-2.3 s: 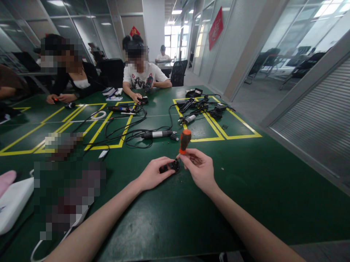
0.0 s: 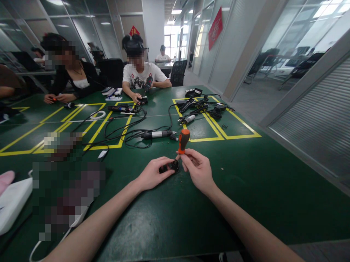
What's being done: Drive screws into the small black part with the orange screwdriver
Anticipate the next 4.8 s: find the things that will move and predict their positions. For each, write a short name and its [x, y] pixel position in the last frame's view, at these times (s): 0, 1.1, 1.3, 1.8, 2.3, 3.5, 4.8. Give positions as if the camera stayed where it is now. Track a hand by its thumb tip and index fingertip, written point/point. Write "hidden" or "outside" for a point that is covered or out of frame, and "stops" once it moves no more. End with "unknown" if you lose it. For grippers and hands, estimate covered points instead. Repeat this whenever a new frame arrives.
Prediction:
orange and black screwdriver: [183, 144] [184, 151] [184, 151] [187, 149] [183, 150] [189, 149] [183, 147]

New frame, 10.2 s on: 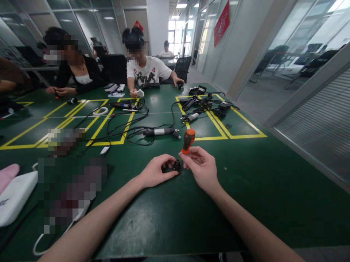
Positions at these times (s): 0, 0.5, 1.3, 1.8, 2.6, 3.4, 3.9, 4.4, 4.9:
left hand: [177, 173]/[176, 165] [177, 172]/[176, 165] [177, 173]/[177, 165] [177, 173]/[176, 165] [177, 173]/[176, 165] [175, 173]/[175, 167] [174, 173]/[175, 166] [171, 172]/[175, 163] [171, 173]/[178, 158]
right hand: [179, 155]/[183, 155] [180, 155]/[181, 153] [178, 157]/[180, 156] [178, 157]/[181, 154] [180, 154]/[179, 156] [179, 156]/[180, 156] [177, 157]/[179, 157] [180, 154]/[179, 155] [178, 157]/[178, 160]

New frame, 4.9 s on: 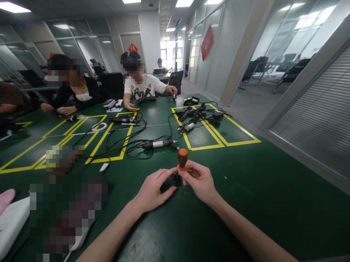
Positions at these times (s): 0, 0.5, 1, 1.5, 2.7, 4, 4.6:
orange and black screwdriver: [182, 162] [192, 155] [188, 157] [191, 160] [187, 157] [193, 162] [189, 156]
left hand: [173, 187]/[179, 171] [173, 188]/[179, 174] [172, 188]/[175, 166] [174, 189]/[181, 173] [174, 187]/[178, 180] stops
right hand: [178, 171]/[178, 173] [183, 165]/[182, 166] [181, 168]/[181, 162] [181, 167]/[179, 165] [181, 169]/[182, 166] [180, 170]/[178, 170] [180, 167]/[182, 167]

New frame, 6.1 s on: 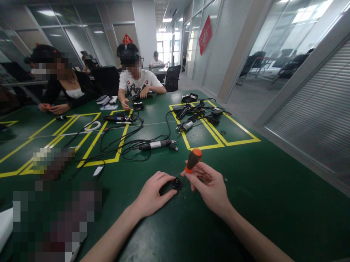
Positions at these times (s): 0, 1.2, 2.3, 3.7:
orange and black screwdriver: [191, 163] [189, 171] [192, 163] [192, 167]
left hand: [175, 191]/[177, 183] [174, 189]/[169, 194] [173, 190]/[176, 188] [175, 195]/[177, 179]
right hand: [184, 173]/[182, 165] [179, 180]/[184, 185] [184, 177]/[181, 178] [184, 177]/[183, 182]

